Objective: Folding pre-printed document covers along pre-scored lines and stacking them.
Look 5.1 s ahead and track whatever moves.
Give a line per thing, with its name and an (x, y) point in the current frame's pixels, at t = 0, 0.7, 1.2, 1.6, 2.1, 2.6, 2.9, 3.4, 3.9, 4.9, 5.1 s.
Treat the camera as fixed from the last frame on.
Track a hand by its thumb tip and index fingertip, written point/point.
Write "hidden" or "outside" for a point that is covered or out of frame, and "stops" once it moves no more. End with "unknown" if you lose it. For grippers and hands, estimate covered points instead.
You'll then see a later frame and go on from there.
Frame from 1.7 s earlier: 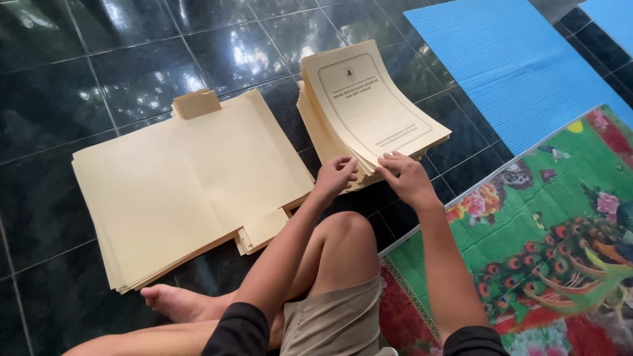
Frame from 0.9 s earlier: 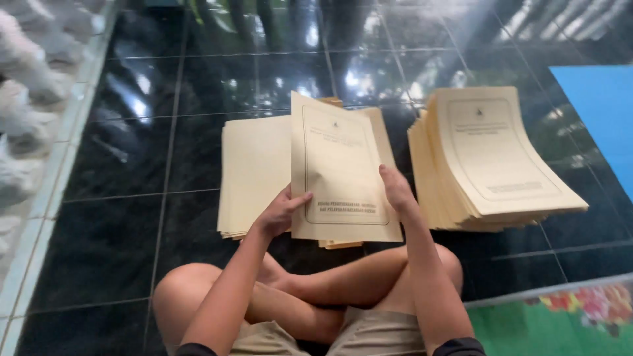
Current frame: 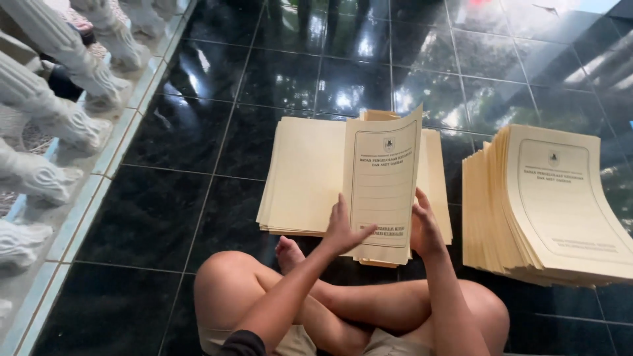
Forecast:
cream printed document folder: (381, 190) (387, 180) (388, 180) (380, 183) (347, 181) (335, 184) (329, 186) (334, 188) (337, 187) (333, 181) (338, 176)
left hand: (376, 227)/(342, 195) (393, 236)/(386, 209) (378, 217)/(379, 213) (339, 194)/(337, 180) (334, 190)/(323, 166) (369, 252)/(388, 219) (369, 240)/(396, 221) (392, 266)/(388, 220) (375, 257)/(390, 219) (380, 245)/(390, 218) (384, 239)/(386, 215)
right hand: (414, 204)/(412, 186) (402, 208)/(417, 197) (406, 205)/(416, 198) (423, 212)/(424, 194) (412, 201)/(427, 196) (415, 202)/(420, 194) (414, 198)/(410, 194) (407, 201)/(427, 189) (410, 199)/(415, 192) (405, 195)/(429, 182) (411, 199)/(430, 182)

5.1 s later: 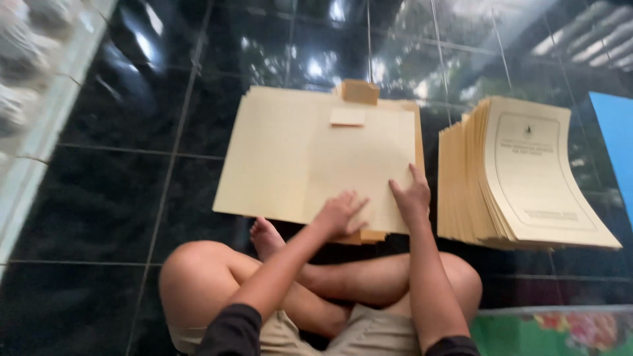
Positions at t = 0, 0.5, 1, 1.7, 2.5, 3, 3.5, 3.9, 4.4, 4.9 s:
cream printed document folder: (316, 158) (315, 155) (317, 162) (318, 163) (323, 160) (330, 161) (316, 157) stops
cream printed document folder: (536, 173) (536, 173) (536, 173) (536, 173) (536, 173) (536, 173) (536, 173) (536, 173) (532, 162) (424, 155)
left hand: (364, 222)/(366, 198) (340, 208)/(334, 168) (336, 206)/(337, 169) (337, 206)/(338, 172) (299, 220)/(321, 205) (321, 218)/(335, 209) (376, 198)/(374, 187) (488, 210)/(483, 205) (499, 203)/(486, 206) (385, 185)/(382, 167)
right hand: (391, 181)/(410, 164) (353, 170)/(354, 159) (335, 131)/(345, 118) (344, 157)/(355, 144) (403, 195)/(405, 190) (418, 195)/(423, 182) (460, 191)/(473, 181) (508, 225)/(518, 219) (528, 218)/(523, 220) (447, 197)/(458, 188)

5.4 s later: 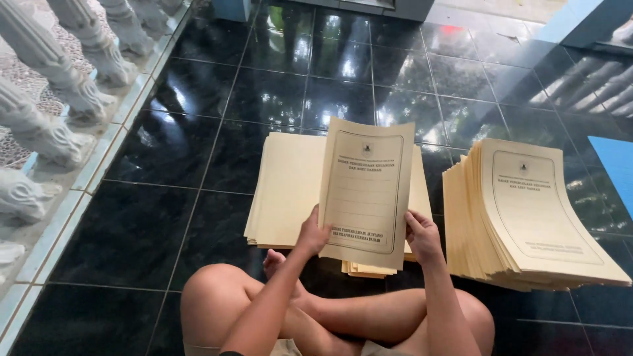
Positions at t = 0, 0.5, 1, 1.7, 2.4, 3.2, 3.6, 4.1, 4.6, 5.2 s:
cream printed document folder: (366, 193) (370, 193) (375, 196) (342, 203) (337, 208) (335, 203) (339, 202) (340, 193) (336, 187) (334, 189)
left hand: (330, 225)/(318, 205) (351, 231)/(320, 198) (386, 238)/(362, 201) (305, 218)/(295, 184) (388, 269)/(377, 217) (359, 263)/(379, 222) (359, 263)/(387, 228) (367, 255)/(383, 212) (350, 254)/(368, 233) (363, 265)/(365, 214)
right hand: (407, 215)/(403, 209) (403, 214)/(406, 214) (383, 213)/(388, 221) (390, 212)/(414, 209) (399, 209)/(398, 205) (391, 197)/(394, 200) (415, 168)/(418, 168) (390, 211)/(403, 204) (401, 215)/(398, 212) (399, 217)/(392, 216)

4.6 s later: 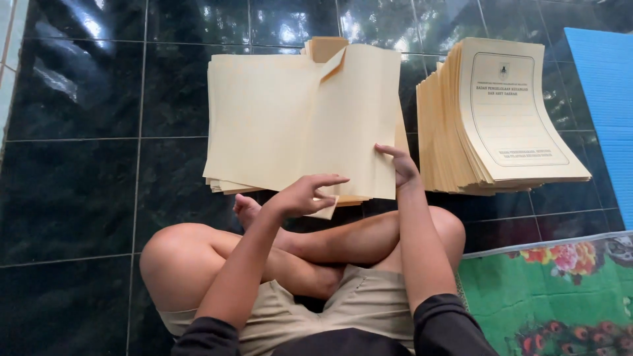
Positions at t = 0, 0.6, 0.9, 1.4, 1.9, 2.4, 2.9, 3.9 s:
cream printed document folder: (305, 124) (304, 126) (308, 126) (300, 131) (294, 125) (291, 126) (290, 126) (302, 131)
left hand: (331, 201)/(348, 175) (345, 208)/(342, 154) (337, 196)/(349, 160) (328, 187)/(329, 153) (323, 172)/(328, 152) (318, 177)/(326, 152) (317, 173)/(325, 151) (327, 187)/(328, 153)
right hand: (380, 147)/(376, 144) (377, 149)/(369, 149) (378, 149)/(385, 137) (342, 143)/(347, 131) (326, 108)/(334, 88) (343, 98)/(344, 99) (354, 83)/(354, 83) (340, 126)/(340, 114)

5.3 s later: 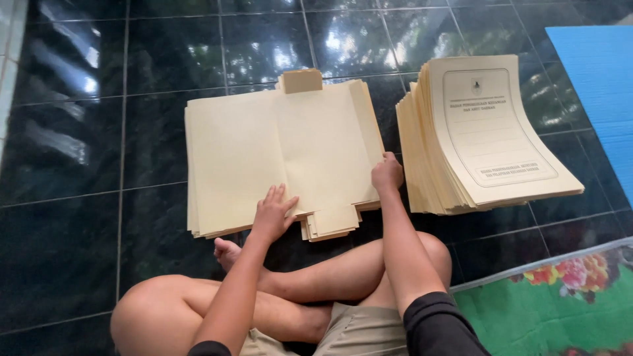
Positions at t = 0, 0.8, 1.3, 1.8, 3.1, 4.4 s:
cream printed document folder: (282, 156) (267, 156) (267, 156) (267, 156) (267, 156) hidden
cream printed document folder: (490, 129) (490, 129) (483, 123) (453, 109) (297, 155) (269, 159)
left hand: (295, 217)/(297, 199) (472, 183)/(450, 195) (471, 183)/(454, 190) (416, 147)/(420, 151) (290, 200)/(290, 194) (267, 199)/(262, 178)
right hand: (381, 163)/(384, 155) (518, 168)/(513, 169) (521, 165)/(516, 165) (511, 164)/(506, 163) (292, 193)/(318, 159) (322, 175)/(347, 157)

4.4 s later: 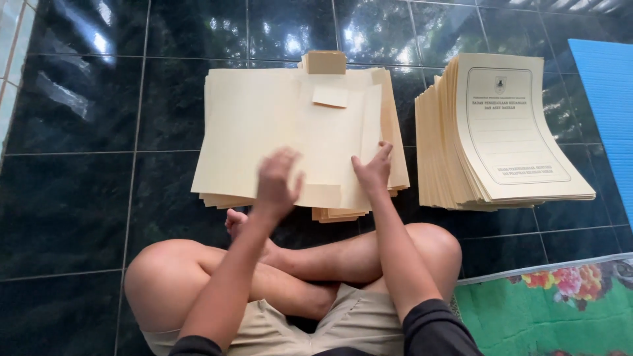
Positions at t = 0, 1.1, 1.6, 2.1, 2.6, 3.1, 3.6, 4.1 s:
cream printed document folder: (295, 140) (270, 151) (264, 150) (275, 135) (275, 148) (275, 148) (272, 147) (267, 148)
left hand: (301, 174)/(300, 153) (342, 212)/(360, 197) (338, 205)/(356, 188) (314, 187)/(323, 171) (332, 233)/(334, 170) (331, 213)/(334, 173) (316, 211)/(319, 188) (310, 200)/(315, 189)
right hand: (352, 160)/(379, 145) (370, 146)/(378, 130) (346, 154)/(364, 139) (355, 152)/(372, 133) (360, 148)/(369, 136) (366, 151)/(377, 135) (294, 148)/(300, 133) (282, 108)/(295, 93)

